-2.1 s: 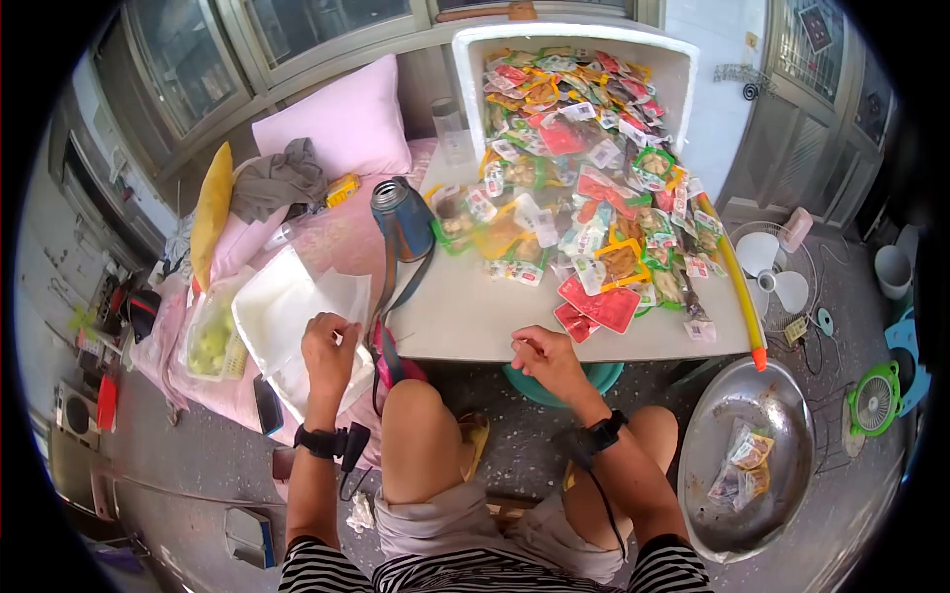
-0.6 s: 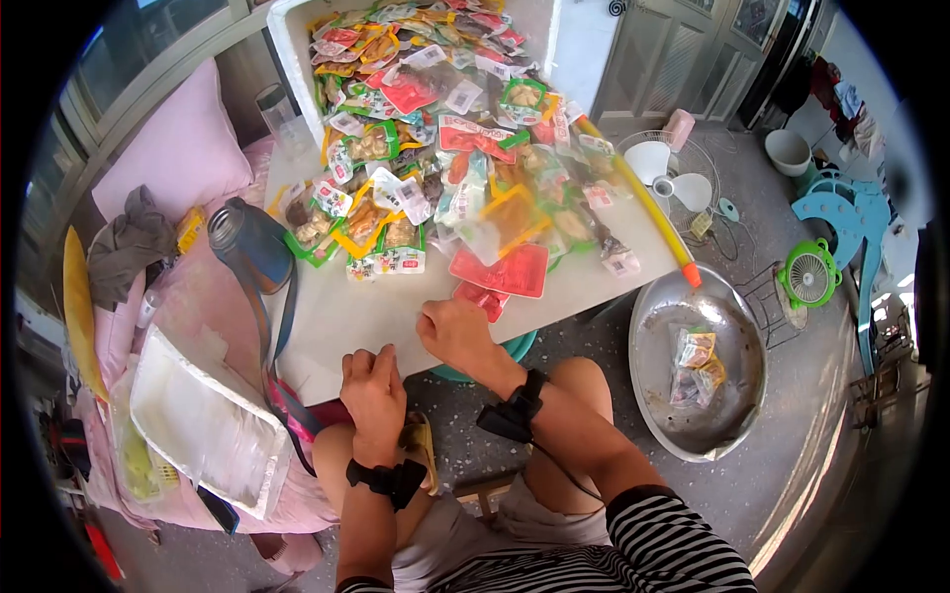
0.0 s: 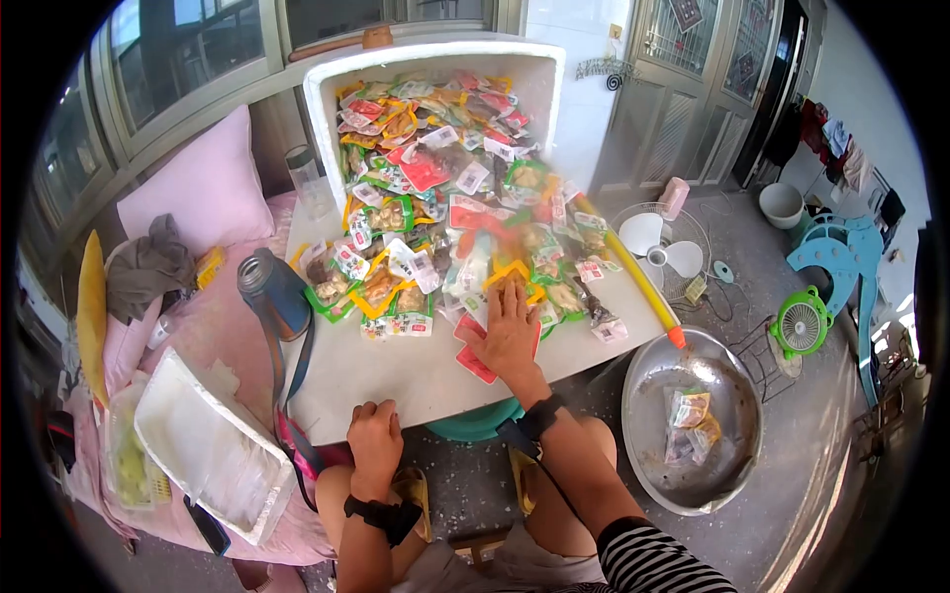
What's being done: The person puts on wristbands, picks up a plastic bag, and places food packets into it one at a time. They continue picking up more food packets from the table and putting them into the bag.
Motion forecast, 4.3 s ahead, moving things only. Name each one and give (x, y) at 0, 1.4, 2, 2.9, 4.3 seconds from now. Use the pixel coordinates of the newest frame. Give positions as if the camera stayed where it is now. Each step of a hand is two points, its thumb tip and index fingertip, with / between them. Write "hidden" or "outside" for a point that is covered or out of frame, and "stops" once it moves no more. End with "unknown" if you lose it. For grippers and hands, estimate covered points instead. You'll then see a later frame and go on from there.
clear plastic bag: (377, 385) (387, 375) (370, 382) (359, 368) (362, 374)
yellow-edged food packet: (503, 283) (429, 376) (366, 380) (354, 364) (359, 368)
yellow-edged food packet: (386, 279) (386, 279) (386, 279) (386, 279) (450, 359)
left hand: (392, 417)/(393, 405) (394, 405)/(393, 384) (403, 413)/(403, 392) (376, 417)/(375, 395) (388, 415)/(385, 399)
right hand: (468, 328)/(498, 288) (444, 375)/(433, 368) (404, 400)/(400, 404) (401, 393)/(401, 402) (461, 337)/(461, 342)

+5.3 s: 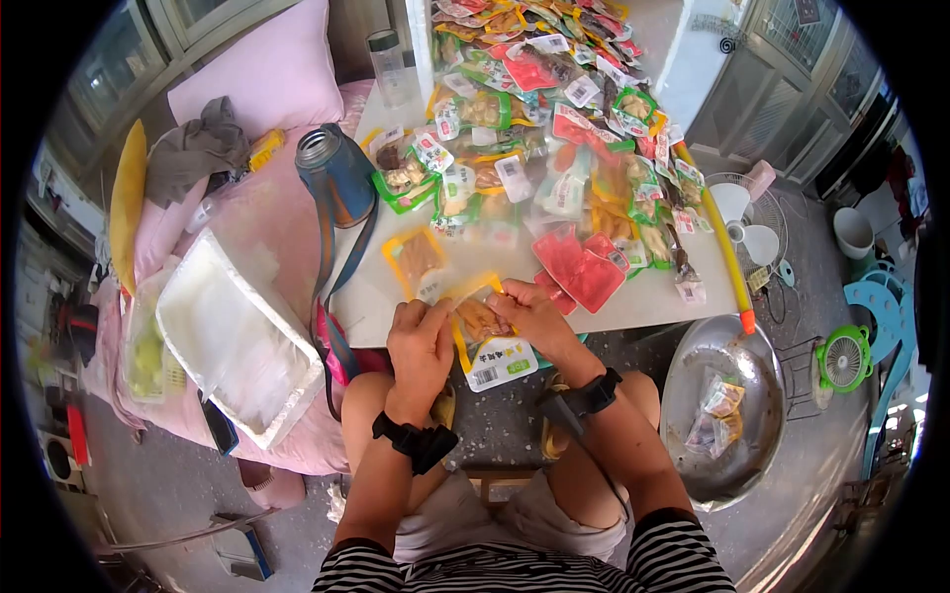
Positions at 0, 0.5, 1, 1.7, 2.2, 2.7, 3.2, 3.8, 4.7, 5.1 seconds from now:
clear plastic bag: (423, 273) (416, 272) (415, 276) (397, 287) (377, 288) (386, 276) (398, 272) (383, 288) (412, 277) (385, 285)
yellow-edged food packet: (419, 262) (412, 263) (409, 266) (396, 267) hidden hidden hidden (398, 268) (409, 262) (405, 261)
yellow-edged food packet: (488, 335) (479, 334) (478, 335) (419, 292) (376, 283) (383, 273) (394, 272) (379, 291) (391, 280) (378, 281)
yellow-edged food packet: (499, 175) (499, 175) (499, 175) (499, 175) (499, 175) (499, 175) (499, 175) (541, 270) (457, 298) (445, 320)
left hand: (441, 319)/(446, 303) (443, 320)/(448, 305) (445, 316)/(447, 302) (439, 321)/(435, 306) (428, 326)/(428, 307) (420, 323)/(419, 314) (428, 325)/(427, 303) (435, 322)/(438, 307) (437, 312)/(442, 295) (435, 310)/(437, 295)
right hand: (490, 298)/(487, 310) (482, 308)/(479, 300) (501, 329)/(490, 310) (462, 309)/(454, 301) (444, 310)/(436, 308) (478, 290)/(474, 296) (466, 204)/(466, 200) (568, 274)/(564, 260) (484, 294)/(474, 274) (472, 315)/(467, 306)

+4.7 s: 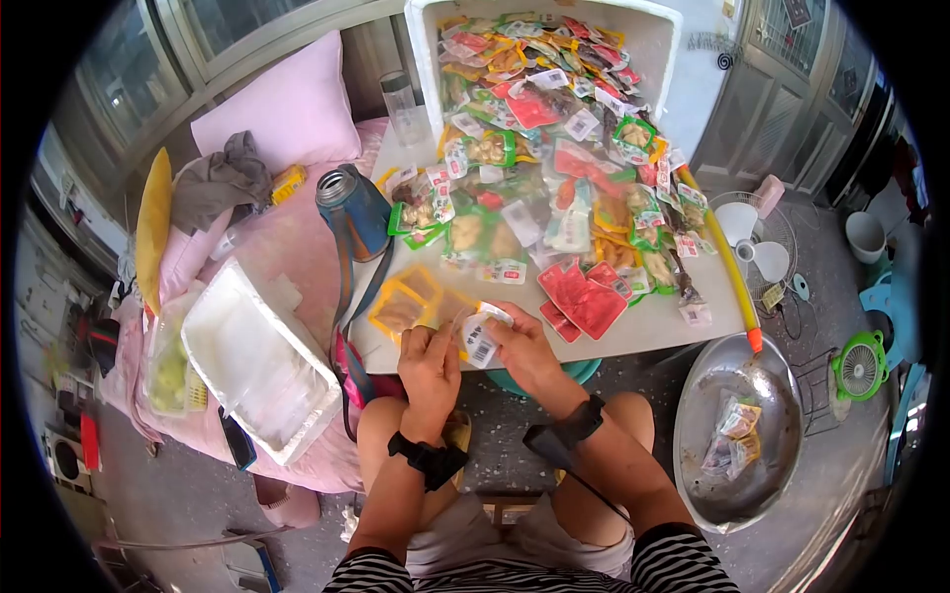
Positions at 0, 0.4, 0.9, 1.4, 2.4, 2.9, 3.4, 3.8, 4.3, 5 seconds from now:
clear plastic bag: (420, 307) (412, 311) (419, 307) (419, 302) (436, 313) (467, 330) (810, 377) (756, 458) (736, 449) (736, 449)
yellow-edged food packet: (466, 328) (454, 348) (426, 311) (407, 294) (430, 304) hidden hidden hidden hidden hidden
left hand: (446, 340)/(450, 324) (444, 338)/(446, 324) (445, 343)/(445, 327) (445, 345)/(446, 327) (471, 365)/(467, 339) (475, 383)/(488, 367) (420, 465)/(426, 448) (362, 450)/(366, 435) (309, 420)/(307, 412) (225, 377)/(206, 362)
right hand: (490, 323)/(481, 305) (480, 343)/(475, 335) (468, 329)/(459, 321) (456, 329)/(447, 322) (480, 308)/(487, 313) (488, 341)/(479, 355) (830, 403)/(821, 389) (774, 459)/(768, 454) (601, 426)/(576, 406) (512, 318)/(504, 319)

